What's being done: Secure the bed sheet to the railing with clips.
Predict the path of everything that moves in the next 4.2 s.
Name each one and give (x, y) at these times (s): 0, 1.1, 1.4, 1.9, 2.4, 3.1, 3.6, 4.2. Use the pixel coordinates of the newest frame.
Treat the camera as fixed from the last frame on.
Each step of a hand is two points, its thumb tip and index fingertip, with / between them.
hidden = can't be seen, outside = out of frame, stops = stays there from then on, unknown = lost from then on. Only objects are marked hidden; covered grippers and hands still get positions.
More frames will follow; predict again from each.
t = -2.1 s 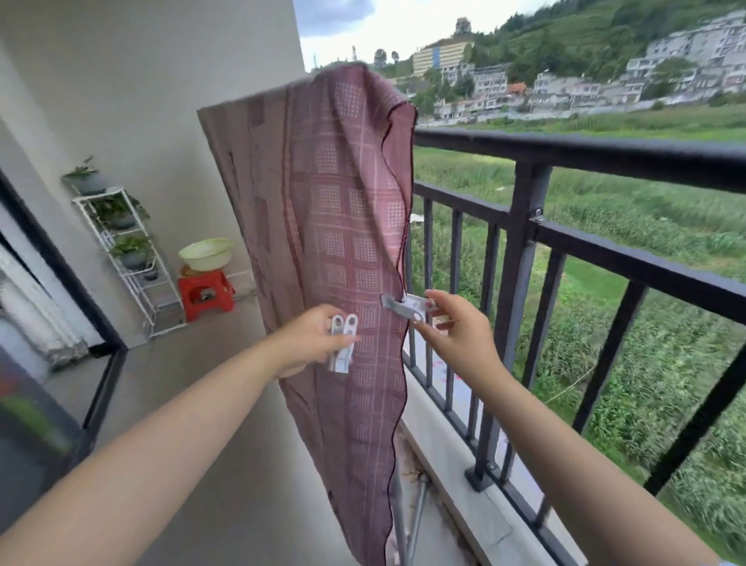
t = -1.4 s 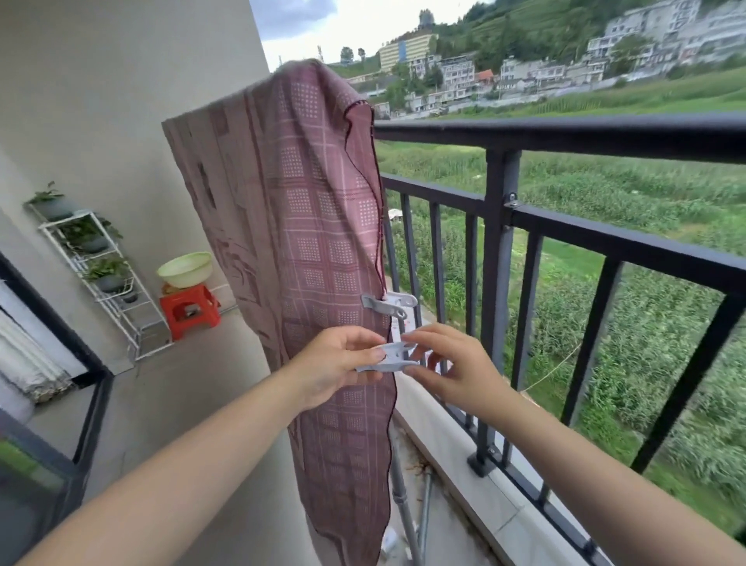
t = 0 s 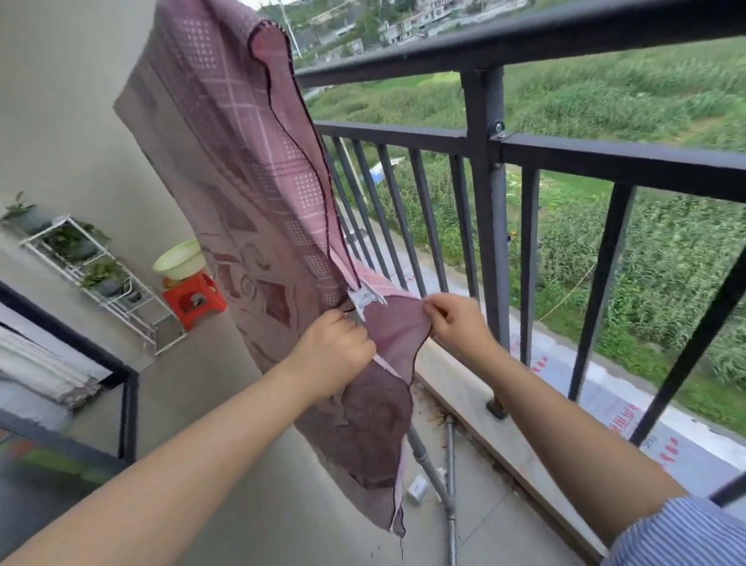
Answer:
pink patterned bed sheet: (286, 251) (292, 256) (307, 282) (295, 289) (301, 288) (312, 310) (324, 298) (320, 304)
gray plastic clip: hidden hidden hidden hidden hidden hidden (474, 422) (456, 417)
left hand: (351, 342)/(349, 360) (395, 346)/(391, 348) (407, 366)/(391, 372) (389, 380)/(384, 375) (402, 352)/(395, 362) (420, 370)/(409, 381) (415, 362)/(408, 372) (408, 374)/(400, 386)
right hand: (427, 305)/(429, 317) (409, 385)/(406, 399) (429, 384)/(416, 383) (404, 397)/(396, 389) (412, 397)/(407, 407) (433, 396)/(431, 394) (464, 406)/(459, 389) (460, 419)/(458, 399)

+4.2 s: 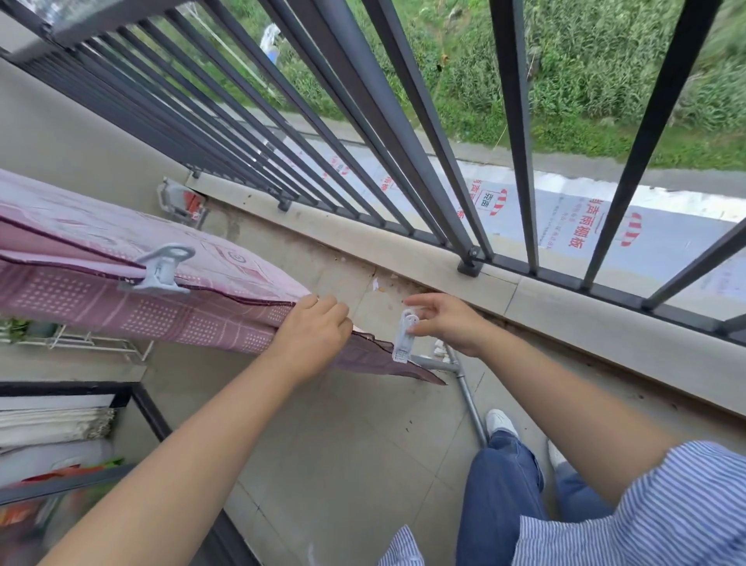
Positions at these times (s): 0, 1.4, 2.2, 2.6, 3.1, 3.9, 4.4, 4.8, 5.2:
pink patterned bed sheet: (175, 298) (236, 46) stops
gray plastic clip: (404, 335) (349, 345) (349, 345) (349, 345) (349, 345) (349, 345) hidden hidden hidden
gray plastic clip: hidden hidden hidden hidden hidden outside (24, 439) outside outside
gray plastic clip: hidden hidden outside outside hidden outside (70, 405) outside outside
left hand: (325, 326)/(325, 339) (511, 395)/(535, 353) unknown
right hand: (410, 335)/(404, 311) (590, 424)/(636, 394) unknown

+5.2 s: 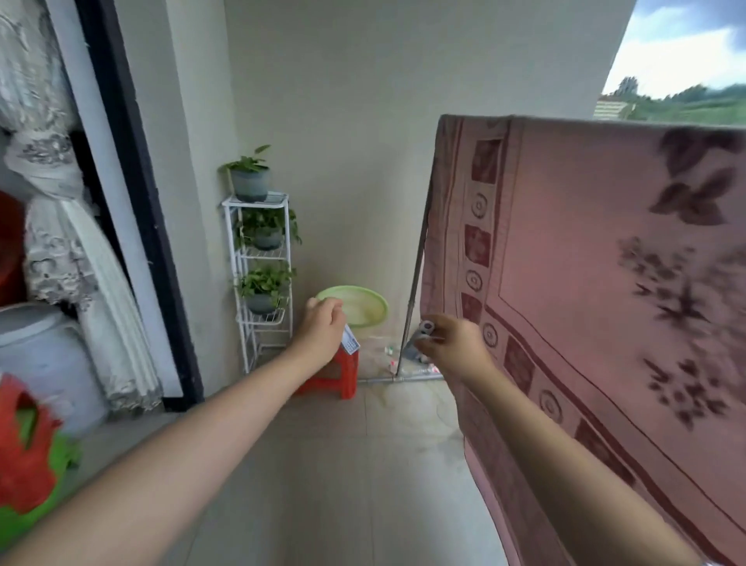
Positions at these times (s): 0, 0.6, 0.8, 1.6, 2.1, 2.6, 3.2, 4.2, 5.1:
pink patterned bed sheet: (594, 315) (594, 315) (594, 315) (470, 193) (457, 184) (462, 194) (453, 183) (445, 183) (447, 211)
gray plastic clip: (349, 340) (371, 222) (373, 210) (424, 193) (413, 185) (416, 195) (412, 194) hidden (400, 223)
gray plastic clip: (418, 341) hidden hidden hidden (421, 211) (425, 208) (428, 205) (427, 176) (429, 178)
left hand: (334, 306)/(338, 304) (373, 200)/(372, 208) (381, 191)/(380, 196) (437, 188)/(441, 190) (430, 182)/(428, 181) (429, 189)/(434, 190) (429, 186)/(425, 188) (425, 183)/(427, 187) (397, 220)/(399, 223)
right hand: (422, 343)/(418, 343) (424, 209)/(420, 214) (423, 200)/(421, 199) (436, 207)/(436, 211) (417, 210)/(418, 199) (421, 223)/(420, 212) (421, 195)/(423, 199) (417, 169)/(417, 168) (421, 214)/(421, 218)

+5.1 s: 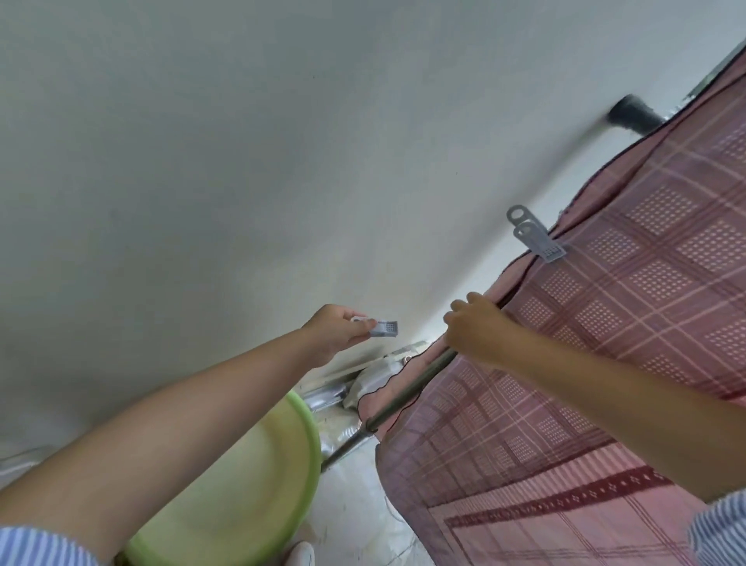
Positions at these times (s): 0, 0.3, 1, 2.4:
pink patterned bed sheet: (583, 373) (568, 378) (563, 390) outside
gray plastic clip: (380, 328) (382, 343) (412, 359) (495, 385)
left hand: (371, 323)/(373, 325) (374, 342)/(373, 326) (406, 366)/(398, 354) outside
right hand: (464, 330)/(456, 333) (451, 321)/(441, 326) (503, 366)/(489, 366) outside

